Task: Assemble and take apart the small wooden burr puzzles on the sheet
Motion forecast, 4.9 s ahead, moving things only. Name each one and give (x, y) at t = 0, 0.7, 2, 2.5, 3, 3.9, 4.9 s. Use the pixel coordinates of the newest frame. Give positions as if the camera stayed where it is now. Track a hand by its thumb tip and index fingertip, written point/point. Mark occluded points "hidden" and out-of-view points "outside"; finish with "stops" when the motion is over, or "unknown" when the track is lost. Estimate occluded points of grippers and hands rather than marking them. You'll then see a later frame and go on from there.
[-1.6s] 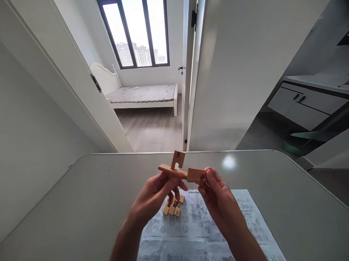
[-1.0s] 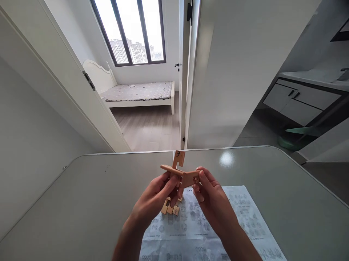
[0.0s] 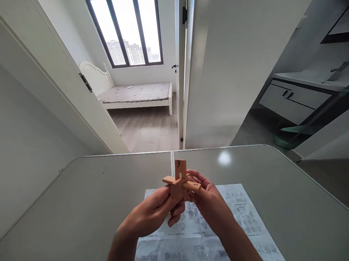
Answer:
dark wooden cross puzzle: (180, 183) (199, 182) (230, 192) stops
left hand: (184, 192)/(192, 203) (193, 198)/(194, 209) (168, 173)/(167, 182) (161, 199)/(160, 208) (158, 212)/(160, 199) (157, 208)/(162, 202) (160, 204)/(161, 200)
right hand: (188, 177)/(184, 174) (207, 173)/(207, 174) (225, 180)/(227, 185) (185, 213)/(179, 190) (178, 218)/(176, 196) (178, 217)/(176, 198) (180, 213)/(178, 196)

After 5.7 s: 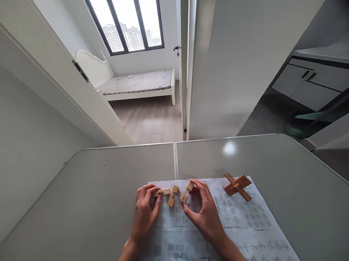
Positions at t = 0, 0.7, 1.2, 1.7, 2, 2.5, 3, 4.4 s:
light notched wooden piece: (162, 193) (161, 202) hidden hidden hidden hidden (156, 201) (156, 201)
light notched wooden piece: (173, 196) (173, 196) (173, 197) (167, 193) (176, 202) (178, 206) (178, 209) (178, 212)
light notched wooden piece: (187, 193) (184, 196) (184, 195) (180, 204) (181, 205) (181, 206) (182, 200) (180, 204)
left hand: (160, 194)/(160, 191) (157, 194)/(162, 194) (170, 205)/(169, 199) (163, 199)/(164, 201) (172, 210)/(171, 211) (174, 211)/(175, 215) (178, 215)/(175, 218) (182, 222)/(175, 224)
right hand: (188, 201)/(189, 183) (186, 206)/(185, 185) (186, 205)/(185, 184) (177, 213)/(181, 196) (178, 211)/(185, 195) (179, 211)/(184, 196) (186, 202)/(183, 196) (185, 205)/(183, 205)

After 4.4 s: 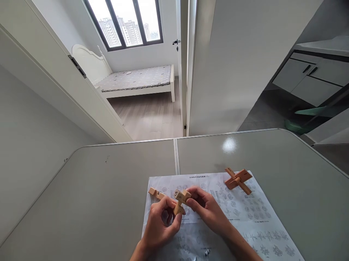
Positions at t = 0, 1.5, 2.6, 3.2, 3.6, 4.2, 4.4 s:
light notched wooden piece: (159, 195) (170, 207) (183, 196) (188, 199) (183, 200) (180, 199) (178, 199)
light notched wooden piece: (179, 205) (158, 184) (159, 183) (161, 183) (162, 183) (171, 185) (172, 185)
light notched wooden piece: (182, 197) (157, 183) (160, 182) (161, 183) (163, 183) (171, 184) (172, 184)
left hand: (183, 215)/(176, 217) (158, 189)/(161, 198) (157, 189)/(163, 195) (157, 191)/(165, 194) (158, 190)/(166, 192) (163, 193)/(169, 185) (166, 194)/(171, 184)
right hand: (186, 199)/(184, 199) (179, 221)/(168, 211) (182, 203)/(188, 189) (188, 197)/(183, 201) (184, 202)/(182, 200) (183, 205)/(177, 196) (184, 203)/(177, 192)

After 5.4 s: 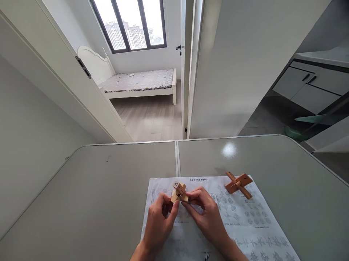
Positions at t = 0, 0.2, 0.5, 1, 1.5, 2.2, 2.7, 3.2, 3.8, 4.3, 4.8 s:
left hand: (177, 201)/(172, 209) (178, 203)/(173, 210) (179, 204)/(173, 212) (178, 204)/(172, 213) (179, 204)/(173, 212) (179, 204)/(172, 214) (181, 208)/(174, 212) (174, 197)/(175, 205) (178, 201)/(178, 206) (180, 204)/(176, 213) (182, 206)/(177, 217)
right hand: (185, 202)/(186, 200) (187, 200)/(185, 197) (188, 200)/(186, 197) (190, 202)/(184, 196) (190, 202)/(184, 196) (190, 203)/(183, 199) (189, 201)/(186, 196) (189, 201)/(189, 191) (185, 205)/(187, 196) (188, 205)/(184, 200) (186, 206)/(182, 201)

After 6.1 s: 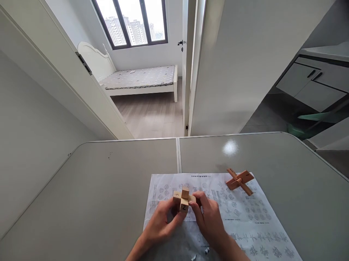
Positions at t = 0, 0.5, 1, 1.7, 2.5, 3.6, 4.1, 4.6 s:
light notched wooden piece: (184, 203) (184, 199) (212, 174) (220, 175) (223, 174) stops
light notched wooden piece: (183, 197) (183, 196) (211, 174) (219, 175) (222, 174) stops
light notched wooden piece: (183, 198) (183, 195) (212, 173) (220, 175) stops
left hand: (186, 208)/(187, 213) (183, 202)/(183, 210) (179, 199)/(184, 201) (180, 201)/(185, 205) (175, 196)/(179, 201) (166, 186)/(167, 192) stops
right hand: (191, 200)/(190, 203) (191, 197)/(191, 208) (210, 177)/(205, 183) (217, 176)/(210, 181) (198, 184)/(195, 193) (195, 185)/(192, 195) (193, 187)/(190, 196) (194, 184)/(192, 193)

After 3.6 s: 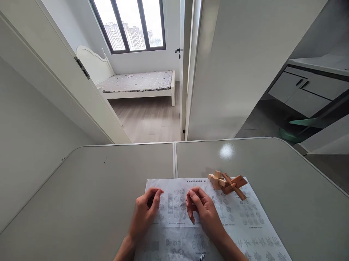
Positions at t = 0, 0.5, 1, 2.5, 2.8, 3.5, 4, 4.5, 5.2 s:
left hand: (162, 192)/(163, 198) (162, 193)/(163, 197) (163, 192)/(163, 198) (163, 176)/(163, 182) (167, 175)/(168, 180) (169, 177)/(169, 182) stops
right hand: (191, 191)/(188, 201) (189, 193)/(186, 203) (190, 190)/(188, 199) (192, 187)/(190, 196) (196, 184)/(195, 192) (200, 183)/(197, 189) (204, 186)/(201, 191) (232, 183)/(221, 190) (237, 184)/(228, 191)

